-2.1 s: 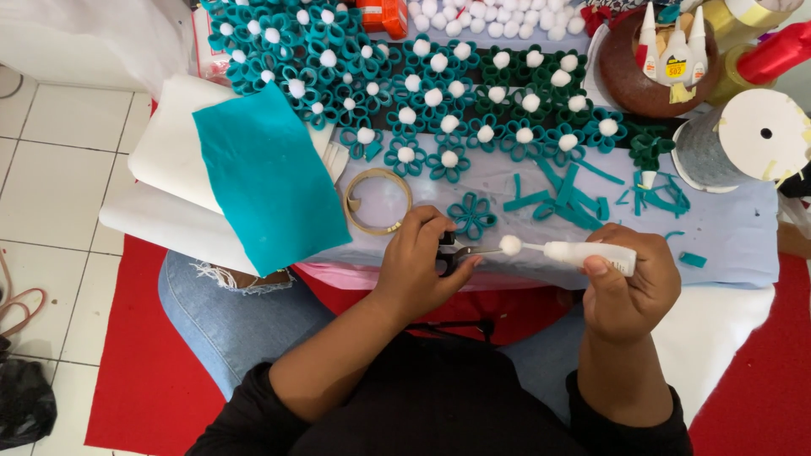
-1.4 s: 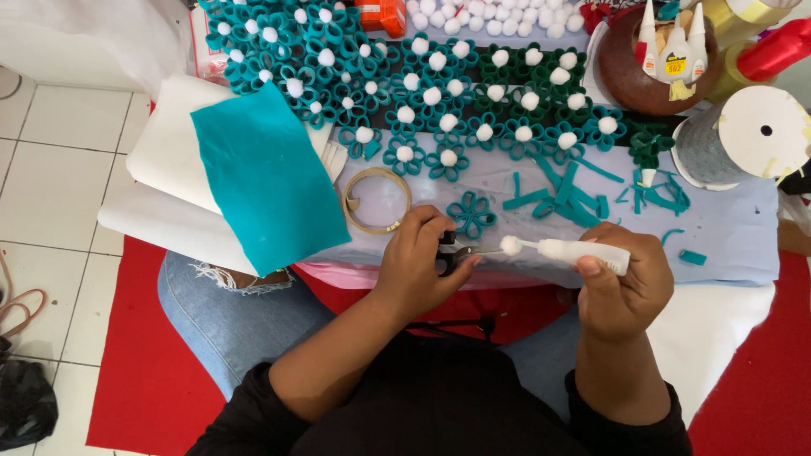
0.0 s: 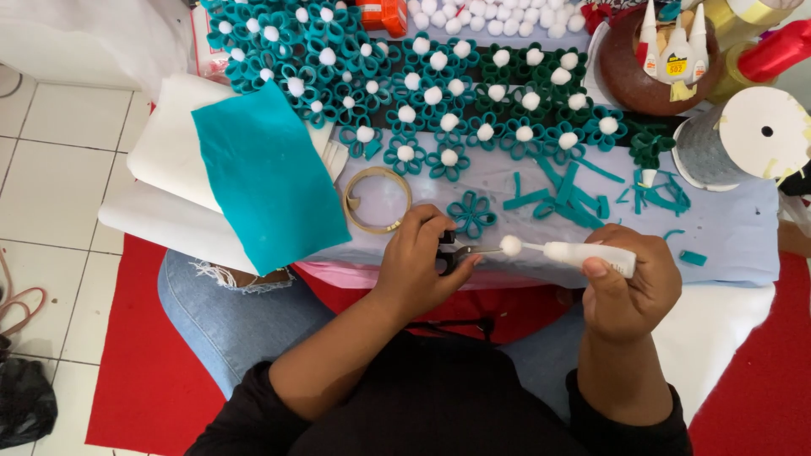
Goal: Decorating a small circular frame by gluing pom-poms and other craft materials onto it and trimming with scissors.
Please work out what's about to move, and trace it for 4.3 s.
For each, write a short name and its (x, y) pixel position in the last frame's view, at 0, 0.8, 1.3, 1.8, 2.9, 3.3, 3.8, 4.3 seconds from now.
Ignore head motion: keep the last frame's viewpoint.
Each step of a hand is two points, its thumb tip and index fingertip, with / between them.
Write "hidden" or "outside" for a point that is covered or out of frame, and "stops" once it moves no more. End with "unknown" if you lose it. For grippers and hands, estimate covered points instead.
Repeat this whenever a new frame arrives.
black-handled scissors: (455, 255) (453, 254) (454, 253) (455, 253) (455, 251) (448, 258) (472, 270) (472, 272)
white pom-pom: (511, 244) (509, 243) (510, 243) (510, 243) (506, 241) (497, 244) (516, 237) (486, 220)
small white glue bottle: (589, 257) (577, 264) (588, 264) (589, 257) (612, 171) (603, 167) stops
left hand: (475, 256)/(452, 221) (475, 256)/(450, 221) (474, 255)/(451, 220) (475, 256)/(451, 221) (476, 256)/(450, 221) (480, 267)/(448, 232) (502, 307)/(468, 240) (506, 315)/(452, 216)
right hand: (594, 259)/(603, 251) (579, 268)/(588, 262) (595, 270)/(598, 258) (595, 260)/(600, 251) (606, 178)/(622, 176) (612, 195)/(631, 183) (521, 269)/(524, 256) (481, 300)/(476, 256)

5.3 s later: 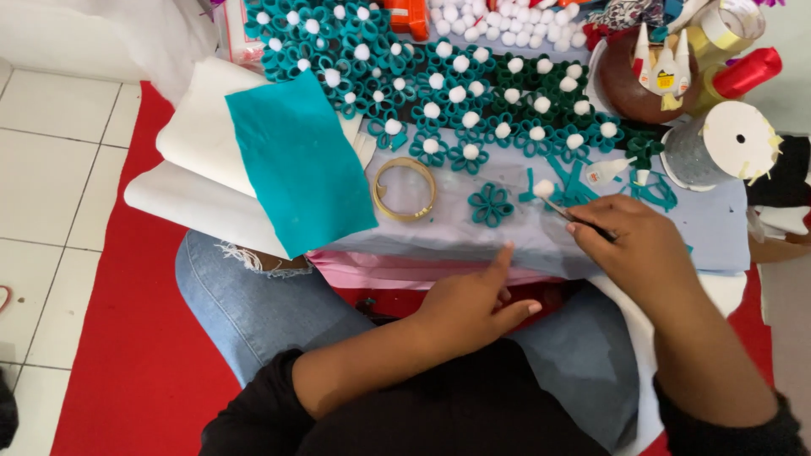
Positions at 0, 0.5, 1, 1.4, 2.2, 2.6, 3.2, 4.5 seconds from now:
black-handled scissors: (577, 219) (527, 206) (509, 206) (509, 209) (509, 209) (510, 209) (517, 208) (675, 185)
white pom-pom: (544, 189) (500, 205) (492, 205) (494, 208) (493, 209) (492, 209) (488, 207) (501, 206)
left hand: (530, 309)/(501, 240) (500, 340)/(501, 299) (494, 333)/(497, 296) (494, 334)/(496, 296) (473, 231)/(492, 206) (472, 230)/(489, 207) (470, 230)/(490, 205) (481, 196)/(495, 188)
right hand: (576, 229)/(571, 210) (544, 202)/(554, 200) (526, 191)/(554, 205) (530, 196)/(554, 203) (532, 195)/(550, 207) (533, 198)/(552, 207) (531, 201)/(540, 203) (701, 168)/(693, 162)

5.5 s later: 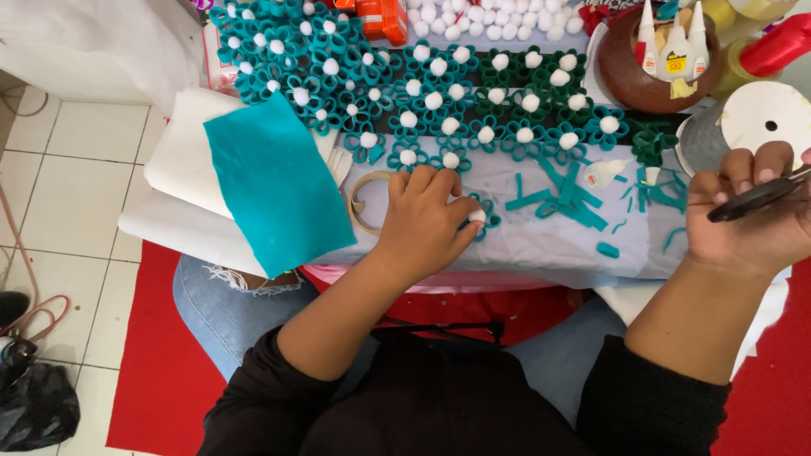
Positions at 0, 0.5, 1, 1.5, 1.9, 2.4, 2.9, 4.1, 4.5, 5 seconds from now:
black-handled scissors: (767, 193) (639, 210) (591, 206) (591, 215) (541, 202) (753, 198) outside (485, 218) (480, 215) (499, 216)
thin yellowish tape roll: (370, 203) (370, 203) (370, 203) (370, 203) (370, 203) (370, 203) (370, 203) (439, 231) (441, 231) (438, 203)
left hand: (479, 222)/(473, 208) (425, 174)/(431, 153) (420, 238)/(412, 175) (400, 238)/(404, 169) (399, 236)/(406, 166) (405, 209)/(401, 166) (313, 165)/(317, 147) (426, 263)/(434, 251) (430, 266)/(438, 256) (436, 251)/(438, 237)
right hand: outside/(796, 169) (683, 189)/(686, 174) (567, 210)/(571, 165) (569, 221)/(553, 205) (546, 209)/(541, 195) (689, 203)/(684, 196) (789, 194)/(801, 167) (474, 236)/(452, 219) (463, 236)/(446, 231) (481, 222)/(465, 236)

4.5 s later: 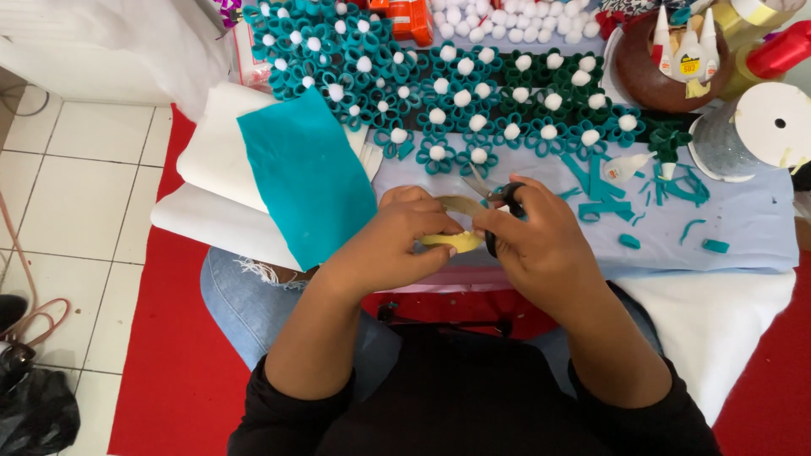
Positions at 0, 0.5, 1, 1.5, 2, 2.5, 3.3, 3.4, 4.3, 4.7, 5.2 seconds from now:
black-handled scissors: (499, 203) (519, 202) (527, 201) (520, 203) (514, 194) (492, 222) (486, 224) (486, 224) (487, 221) (485, 319) (479, 303)
thin yellowish tape roll: (454, 224) (449, 198) (456, 181) (453, 182) (446, 182) (434, 173) (421, 153) (421, 154) (436, 172) (441, 210) (438, 214)
left hand: (452, 252)/(458, 244) (457, 239)/(457, 226) (473, 208)/(473, 212) (477, 204)/(470, 215) (460, 197)/(468, 201) (458, 195)/(461, 199) (438, 177)/(454, 173) (437, 177)/(454, 175) (461, 197)/(452, 208) (440, 239)/(442, 236) (441, 244)/(443, 233)
right hand: (483, 223)/(467, 218) (501, 209)/(487, 222) (499, 209)/(503, 206) (496, 206)/(499, 206) (492, 196)/(498, 190) (477, 225)/(476, 195) (480, 234)/(475, 190) (481, 232)/(475, 191) (486, 227)/(478, 199) (493, 320)/(471, 286) (497, 314)/(464, 249)

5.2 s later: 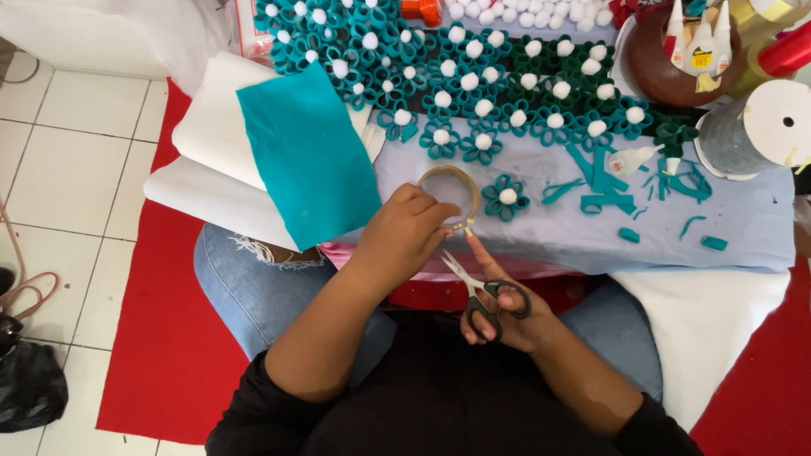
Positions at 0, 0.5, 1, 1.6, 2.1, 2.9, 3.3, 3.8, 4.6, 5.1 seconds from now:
black-handled scissors: (483, 291) (485, 282) (484, 283) (512, 299) (653, 195) (608, 176) (597, 180) (568, 181) (575, 166) (570, 167)
thin yellowish tape roll: (447, 199) (445, 199) (445, 201) (460, 197) (542, 176) (521, 166) (500, 150) (488, 174) (541, 241) (537, 239)
left hand: (449, 229)/(451, 219) (445, 229)/(465, 215) (444, 228)/(462, 226) (450, 230)/(458, 218) (514, 222)/(521, 205) (518, 204)/(526, 199) (511, 193)/(517, 184) (495, 183)/(499, 171) (527, 228)/(525, 224) (520, 226)/(517, 221)
right hand: (502, 303)/(470, 236) (511, 287)/(468, 233) (509, 284)/(465, 235) (531, 324)/(487, 283) (593, 203)/(679, 154) (559, 175)/(630, 153) (545, 186)/(616, 158) (521, 187)/(586, 157) (558, 172)/(577, 146) (547, 174)/(565, 149)

